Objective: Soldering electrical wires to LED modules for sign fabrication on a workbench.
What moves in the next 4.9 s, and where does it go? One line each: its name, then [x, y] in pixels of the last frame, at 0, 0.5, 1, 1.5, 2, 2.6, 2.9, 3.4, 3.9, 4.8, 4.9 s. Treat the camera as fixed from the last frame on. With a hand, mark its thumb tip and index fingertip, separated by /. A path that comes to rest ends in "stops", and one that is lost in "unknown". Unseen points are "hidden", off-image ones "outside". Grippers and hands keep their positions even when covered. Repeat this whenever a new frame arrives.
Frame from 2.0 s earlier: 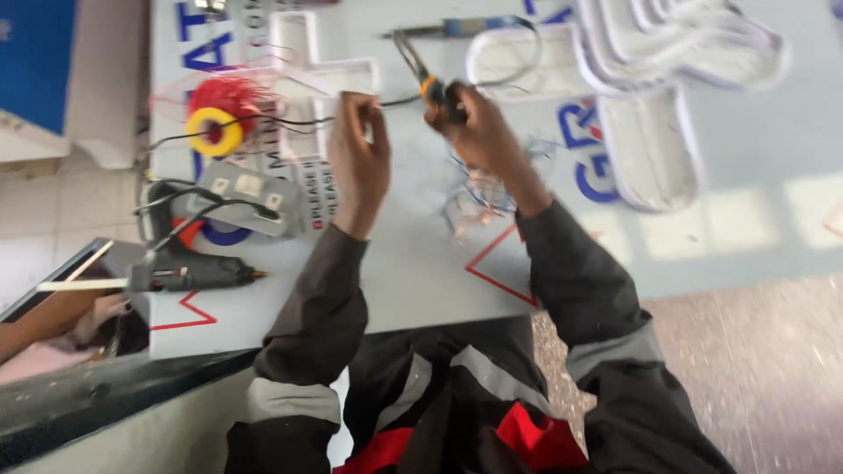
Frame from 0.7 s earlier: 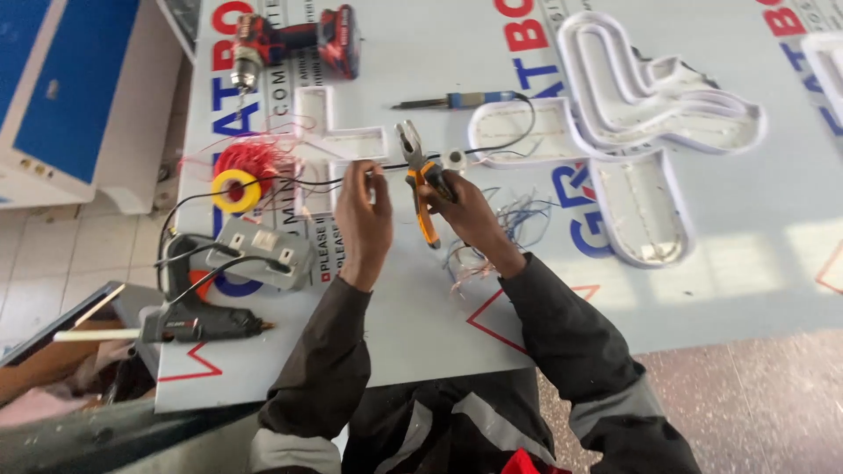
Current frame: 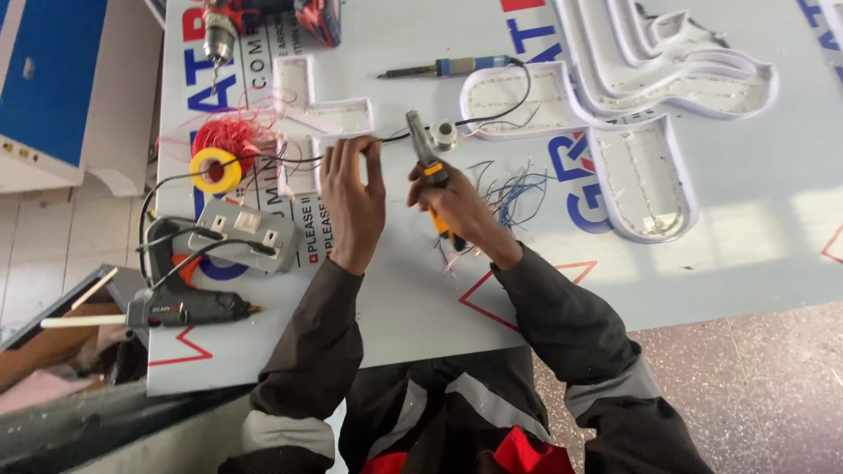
orange-handled pliers: [432, 174] [422, 166] [421, 167] [437, 163] [417, 165] [443, 119] [524, 59] [545, 126] [548, 108] [466, 143] [462, 146]
short black wire piece: hidden [403, 165] [332, 157] [392, 166] [311, 162] [359, 58] [449, 208] [415, 218] [384, 228] stops
left hand: [370, 145]/[380, 146] [393, 153]/[398, 152] [404, 158]/[406, 164] [444, 192]/[439, 201] [348, 170]/[382, 167] [376, 109]/[385, 85] [471, 222]/[492, 213] [356, 165]/[372, 158] [350, 184]/[350, 180] [410, 140]/[430, 147] [432, 149]/[445, 155]
right hand: [421, 199]/[408, 180] [412, 188]/[416, 188] [417, 188]/[420, 189] [421, 179]/[428, 182] [403, 175]/[417, 177] [443, 125]/[454, 147] [479, 51]/[521, 80] [518, 107]/[517, 126] [523, 98]/[512, 118] [443, 153]/[450, 142] [444, 157]/[453, 143]

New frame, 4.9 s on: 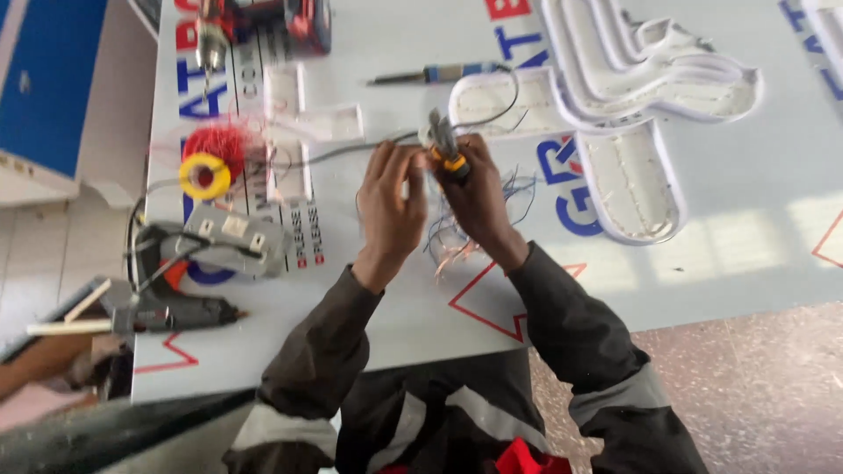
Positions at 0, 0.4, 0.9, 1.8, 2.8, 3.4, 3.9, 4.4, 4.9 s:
orange-handled pliers: [448, 151] [444, 162] [445, 160] [456, 181] [591, 143] [599, 174] stops
short black wire piece: hidden hidden hidden [400, 148] [331, 131] [334, 132] [379, 125] [349, 156] [349, 157]
left hand: [417, 155]/[430, 161] [422, 157]/[429, 158] [429, 158]/[432, 161] [383, 192]/[389, 159] [341, 142]/[341, 141] [347, 158]/[347, 155] [389, 166]/[371, 157] [344, 152]/[348, 135] [340, 155]/[339, 152]
right hand: [431, 163]/[440, 149] [431, 183]/[430, 167] [434, 182]/[437, 163] [447, 188]/[467, 195] [592, 151]/[607, 167] [414, 181]/[415, 173] [399, 183]/[405, 184] [456, 82]/[458, 75] [469, 60]/[465, 72]

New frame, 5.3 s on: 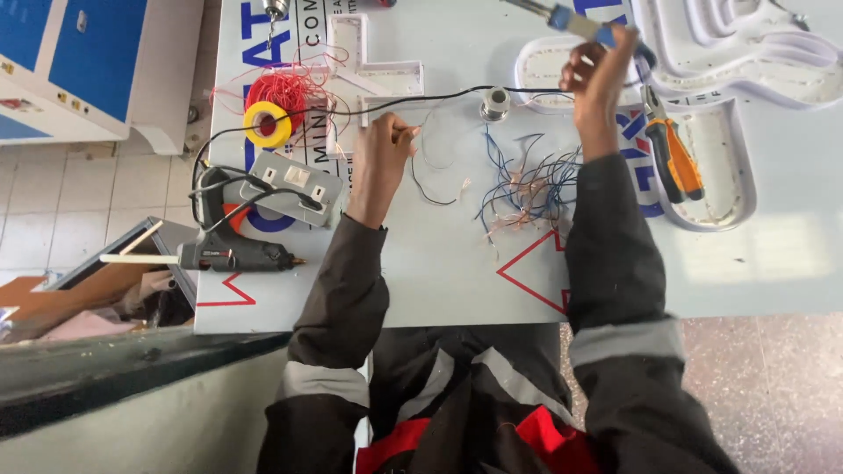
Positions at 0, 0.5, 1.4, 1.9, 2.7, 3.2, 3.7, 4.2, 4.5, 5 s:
blue-handled soldering iron: [569, 20] [556, 86] [536, 97] [534, 98] [532, 98] [554, 90] [594, 76] [565, 83] [549, 91] [536, 95]
short black wire piece: [425, 196] [425, 196] [425, 196] [425, 196] [425, 196] [425, 196] [425, 196] [434, 186] [452, 205] [455, 204]
short black wire piece: [419, 128] [457, 163] [454, 154] [453, 153] [453, 155] [437, 148] [500, 153] hidden hidden hidden
left hand: [416, 127]/[410, 139] [453, 168]/[453, 176] [442, 155]/[448, 156] [443, 152]/[446, 155] [444, 153]/[446, 157] [432, 148]/[434, 147] [497, 168]/[503, 149] [420, 143]/[416, 148] [443, 160]/[438, 164] [453, 164]/[443, 170]
right hand: [624, 27]/[584, 44] [580, 52]/[570, 77] [564, 61]/[548, 85] [563, 61]/[547, 86] [562, 61]/[546, 87] [583, 46]/[568, 73] [626, 43]/[609, 83] [600, 47]/[573, 70] [580, 52]/[559, 76] [561, 54]/[548, 85]

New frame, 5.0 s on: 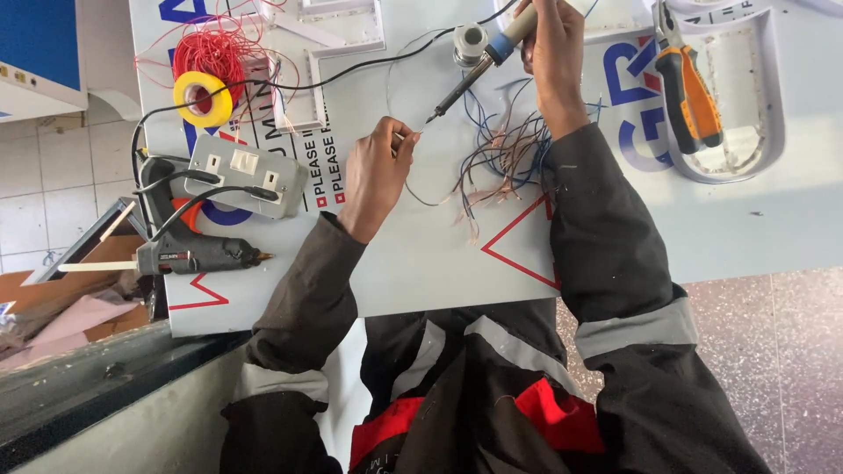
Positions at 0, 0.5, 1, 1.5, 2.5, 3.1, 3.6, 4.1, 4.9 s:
blue-handled soldering iron: [506, 42] [514, 24] [510, 30] [412, 50] [394, 76] [508, 9] [481, 50] [469, 59] [467, 59]
short black wire piece: [414, 194] [396, 170] [395, 168] [360, 200] [375, 137] [373, 140] [372, 141] [368, 140] [365, 140]
left hand: [416, 135]/[406, 143] [401, 127]/[400, 135] [395, 122]/[397, 126] [395, 108]/[376, 134] [407, 132]/[400, 137] [327, 97]/[345, 95] [367, 149]/[366, 156] [376, 151]/[369, 165] [375, 150]/[366, 164]
right hand: outside/[520, 27] outside/[552, 40] outside/[530, 32] [415, 111]/[436, 76] [402, 105]/[411, 94] [536, 2]/[523, 29] [506, 11]/[487, 41] [488, 20]/[473, 46] [487, 21]/[472, 47]

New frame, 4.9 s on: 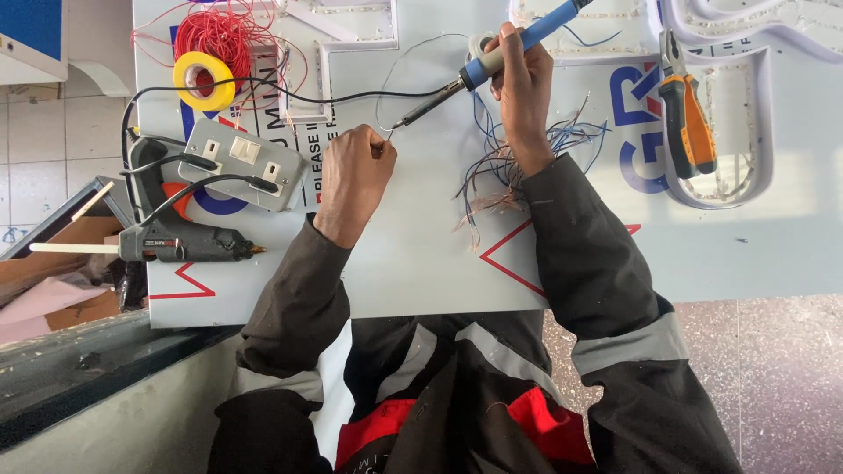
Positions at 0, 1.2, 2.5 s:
left hand: [382, 148]/[372, 162] [383, 148]/[376, 163] [461, 126]/[468, 126]
right hand: [509, 30]/[490, 55] [508, 31]/[490, 54] [673, 19]/[656, 54]

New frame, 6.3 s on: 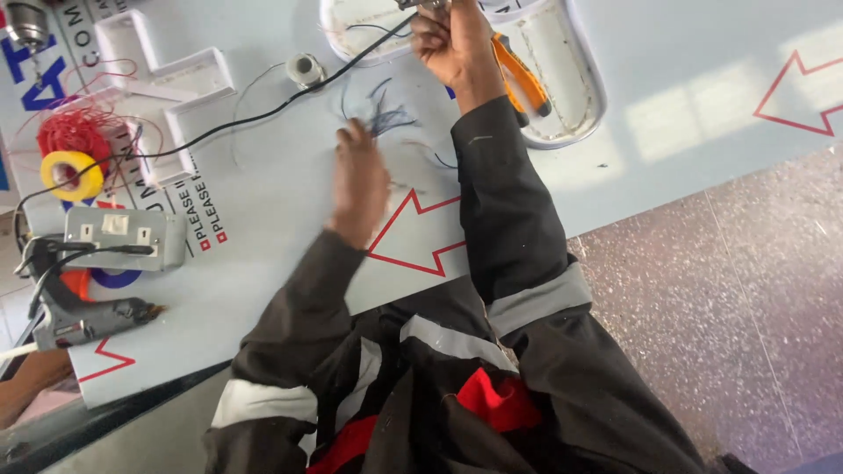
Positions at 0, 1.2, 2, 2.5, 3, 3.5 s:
blue-handled soldering iron: [424, 3] [384, 24] outside outside outside outside
bunch of short blue and black wires: [382, 121] hidden outside outside hidden hidden
short blue wire piece: [443, 163] [443, 163] [443, 163] [486, 130] [399, 123] hidden
right hand: outside/[452, 15] outside/[398, 7] outside outside outside outside

